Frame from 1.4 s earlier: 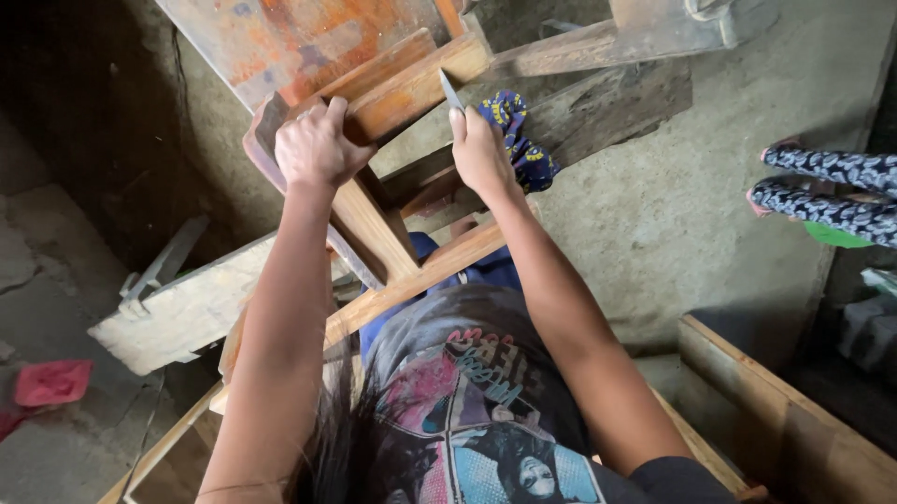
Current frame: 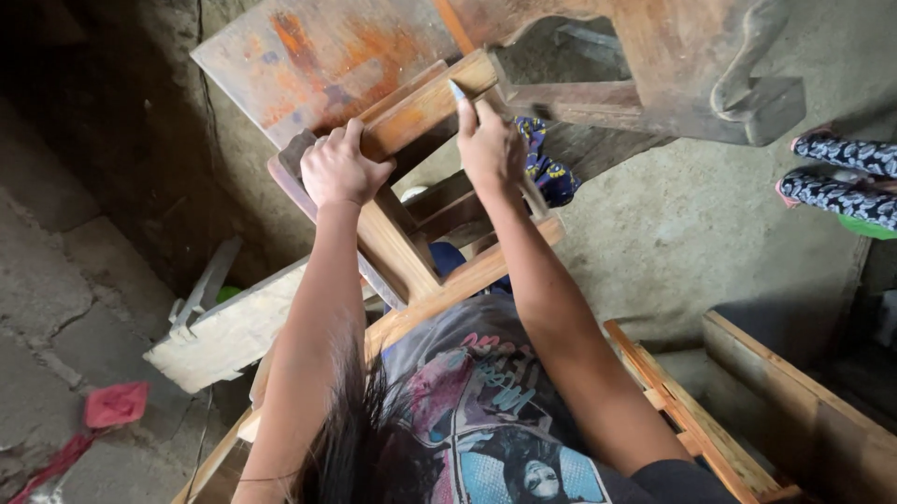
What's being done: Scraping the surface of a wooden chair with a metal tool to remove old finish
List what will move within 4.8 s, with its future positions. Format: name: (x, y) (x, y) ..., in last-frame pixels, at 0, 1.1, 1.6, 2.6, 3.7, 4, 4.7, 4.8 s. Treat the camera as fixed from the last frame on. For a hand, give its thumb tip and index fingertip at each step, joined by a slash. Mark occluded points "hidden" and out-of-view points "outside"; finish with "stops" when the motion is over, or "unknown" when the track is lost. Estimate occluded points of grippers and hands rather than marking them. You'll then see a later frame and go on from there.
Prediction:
metal scraping blade: (460, 95) (441, 110) (449, 112) (450, 108) (441, 110) (433, 113) (464, 92) (458, 93)
right hand: (463, 104)/(468, 122) (445, 118)/(459, 136) (455, 121)/(471, 138) (455, 119)/(468, 141) (446, 119)/(459, 142) (438, 121)/(454, 138) (472, 103)/(476, 121) (465, 107)/(474, 129)

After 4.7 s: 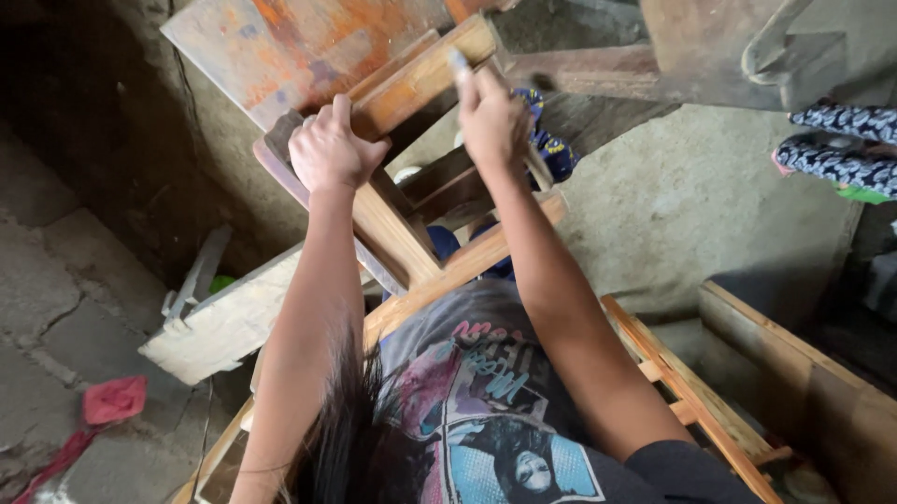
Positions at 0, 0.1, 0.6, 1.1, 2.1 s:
metal scraping blade: (460, 64) (453, 65) (457, 72) (473, 49) (430, 84)
right hand: (469, 76)/(473, 95) (462, 80)/(472, 104) (461, 83)/(471, 106) (478, 61)/(485, 83) (440, 98)/(453, 116)

